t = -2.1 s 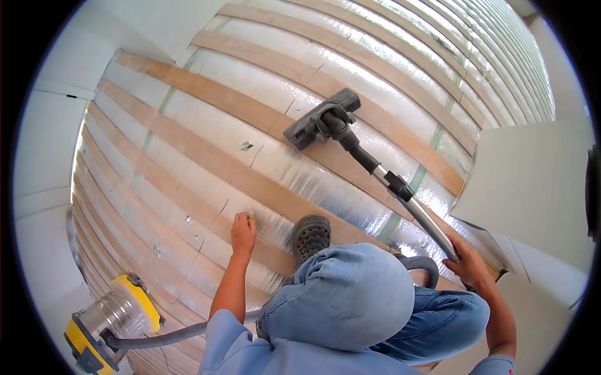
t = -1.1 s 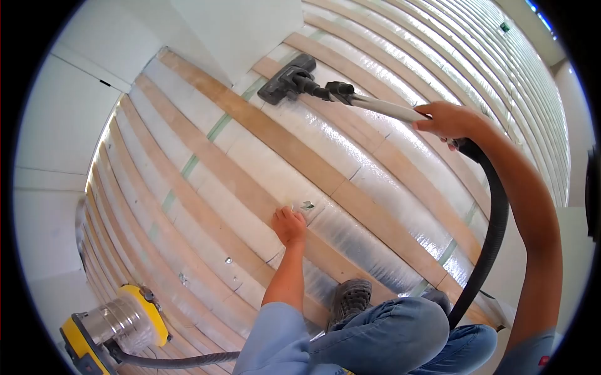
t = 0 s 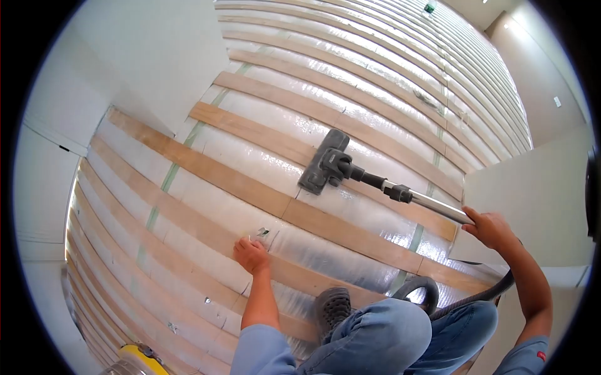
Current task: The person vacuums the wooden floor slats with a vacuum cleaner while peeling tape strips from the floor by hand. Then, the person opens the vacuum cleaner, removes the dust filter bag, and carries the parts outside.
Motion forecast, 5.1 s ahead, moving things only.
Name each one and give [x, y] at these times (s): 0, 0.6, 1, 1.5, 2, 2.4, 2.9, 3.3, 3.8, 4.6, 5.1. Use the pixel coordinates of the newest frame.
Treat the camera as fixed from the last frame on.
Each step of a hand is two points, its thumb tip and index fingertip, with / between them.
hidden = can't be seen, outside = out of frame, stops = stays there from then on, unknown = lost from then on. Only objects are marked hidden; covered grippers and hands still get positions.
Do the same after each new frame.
vacuum wand with black floor nozzle: [391, 188] [367, 127] [268, 85] [284, 93] [412, 167] [453, 214] [466, 258] [481, 230] [475, 210] [488, 204] [566, 253]
left hand: [252, 243]/[247, 242] [251, 242]/[246, 241] [251, 242]/[246, 239] [253, 243]/[248, 241] [252, 243]/[248, 242] [253, 242]/[250, 242] [253, 242]/[249, 244] [255, 244]/[252, 245] [253, 243]/[250, 244] [343, 287]/[338, 286] outside
right hand: [466, 229]/[466, 212] [432, 162]/[433, 150] [317, 95]/[325, 89] [341, 113]/[348, 103] [465, 218]/[465, 210] [496, 257]/[495, 256] [488, 317]/[481, 318] [497, 279]/[484, 279] [500, 262]/[486, 257] [491, 265]/[482, 269] unknown

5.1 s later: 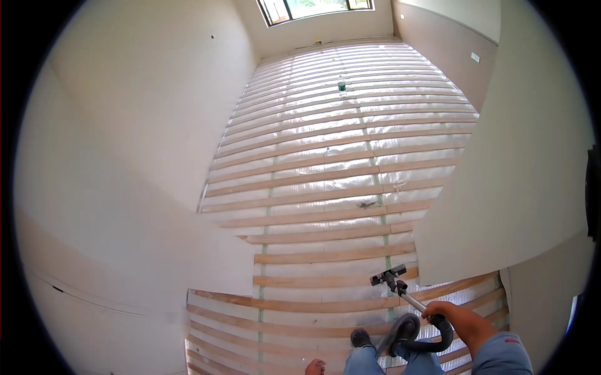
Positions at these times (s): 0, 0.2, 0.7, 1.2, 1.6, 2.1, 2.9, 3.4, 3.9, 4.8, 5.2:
vacuum wand with black floor nozzle: [404, 293] [403, 307] [407, 304] [425, 355] outside outside outside outside outside outside [373, 371]
left hand: [320, 362]/[323, 359] outside outside outside outside outside outside outside outside outside outside
right hand: [423, 318]/[425, 320] [430, 332]/[433, 332] [440, 329]/[441, 325] [456, 350]/[460, 347] outside outside outside outside outside outside outside

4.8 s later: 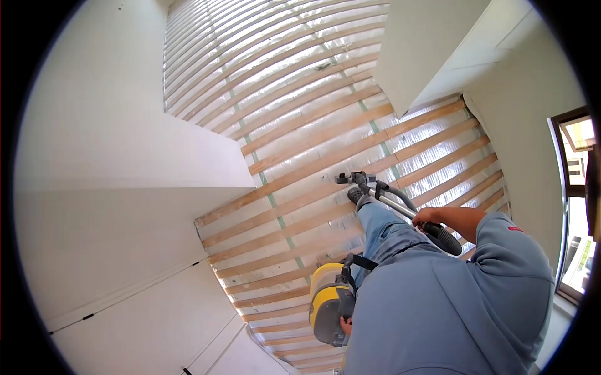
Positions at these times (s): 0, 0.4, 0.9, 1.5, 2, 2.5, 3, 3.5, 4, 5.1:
vacuum wand with black floor nozzle: [383, 199] [404, 145] [372, 112] [314, 45] [283, 64] [294, 82] [256, 103] [262, 96] [312, 78] [276, 96]
yellow and steel vacuum canister: [332, 302] [310, 269] [282, 198] [268, 161] [266, 162] [268, 161] [267, 161] [266, 161] [265, 160] [262, 156]
left hand: [338, 312]/[338, 312] [322, 279]/[325, 285] [282, 203]/[287, 210] [248, 136]/[250, 141] [246, 136]/[253, 149] [244, 141]/[251, 152] stops
right hand: [413, 226]/[416, 227] [435, 166]/[437, 168] [415, 128]/[419, 130] [333, 46]/[346, 49] [302, 52]/[307, 48] [313, 65]/[313, 62] [275, 90]/[277, 90] [279, 78]/[281, 78] [331, 58]/[332, 56] [298, 80]/[297, 80]

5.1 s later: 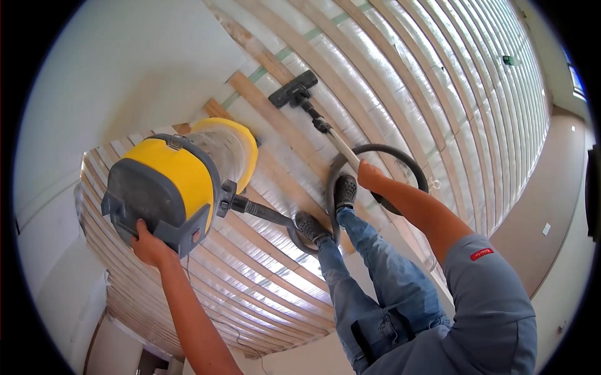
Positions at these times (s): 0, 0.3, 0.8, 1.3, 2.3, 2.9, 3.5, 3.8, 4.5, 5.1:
vacuum wand with black floor nozzle: [326, 129] [353, 159] [297, 104] [367, 178] [402, 229] [423, 212] [421, 225] [423, 229] [433, 194] [454, 181]
yellow and steel vacuum canister: [177, 188] [178, 189] [175, 190] [176, 182] [175, 170] [234, 179] stops
left hand: [136, 219]/[138, 226] [135, 220]/[139, 228] [137, 218]/[140, 226] [138, 217]/[140, 226] [146, 218]/[154, 218] [305, 285]/[297, 294] [374, 284]/[369, 294] [377, 272]/[370, 280] [418, 187]/[412, 194] [426, 144]/[420, 149]
right hand: [363, 173]/[364, 168] [393, 201]/[394, 196] [337, 142]/[338, 136] [401, 223]/[404, 216] [387, 244]/[384, 247] [414, 203]/[410, 204] [414, 218]/[408, 218] [414, 227]/[408, 227] [424, 187]/[417, 186] [444, 180]/[438, 181]

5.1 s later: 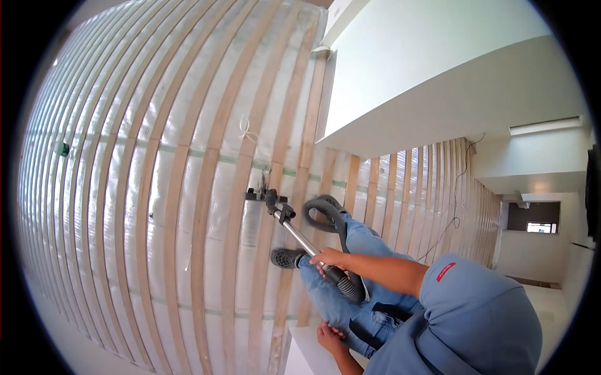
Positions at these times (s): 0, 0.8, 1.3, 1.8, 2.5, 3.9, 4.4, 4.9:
vacuum wand with black floor nozzle: [286, 223] [288, 109] [303, 54] [308, 65] [308, 94] hidden [293, 69] [287, 87]
white looped tape strip: [246, 129] [246, 129] [246, 129] [244, 129] [281, 226] hidden [332, 198] [338, 208]
left hand: [326, 322]/[331, 320] [265, 221]/[268, 225] [246, 127]/[240, 123] [249, 133]/[247, 134] [292, 227]/[292, 233] unknown
right hand: [310, 261]/[315, 263] [281, 136]/[284, 140] [308, 66]/[311, 69] [316, 79]/[320, 82] [316, 116]/[319, 120] unknown

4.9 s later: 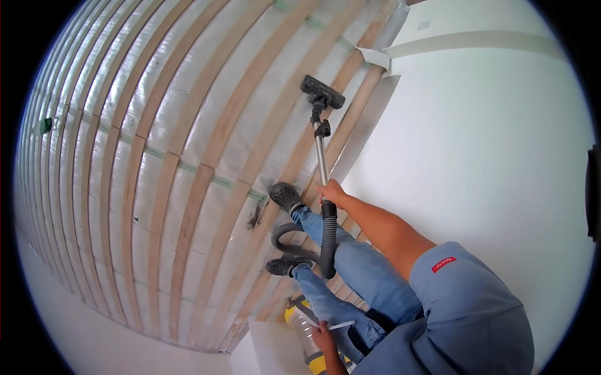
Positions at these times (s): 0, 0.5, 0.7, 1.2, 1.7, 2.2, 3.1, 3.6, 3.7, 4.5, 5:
vacuum wand with black floor nozzle: [319, 140] [309, 111] [291, 141] [267, 213] [235, 283] [238, 315] [215, 277] [238, 240] [241, 241] [241, 250] [224, 310]
white looped tape strip: [320, 325] [327, 318] [323, 317] [298, 324] [283, 340] [282, 343] [300, 321] [309, 319] [312, 318] [314, 311] [296, 335]
left hand: [322, 322]/[327, 324] [328, 314]/[332, 316] [323, 315]/[326, 316] [300, 326]/[302, 327] [284, 343]/[287, 343] [282, 347]/[289, 343] [299, 325]/[305, 320] [307, 321]/[316, 317] [310, 321]/[319, 316] [312, 315]/[321, 311] [294, 338]/[303, 335]
right hand: [316, 188]/[321, 189] [301, 148]/[302, 153] [293, 189]/[295, 194] [285, 253]/[289, 254] [260, 307]/[264, 304] [269, 328]/[272, 325] [223, 260]/[221, 257] [264, 213]/[260, 210] [273, 217]/[266, 212] [282, 242]/[263, 234] [249, 311]/[236, 303]

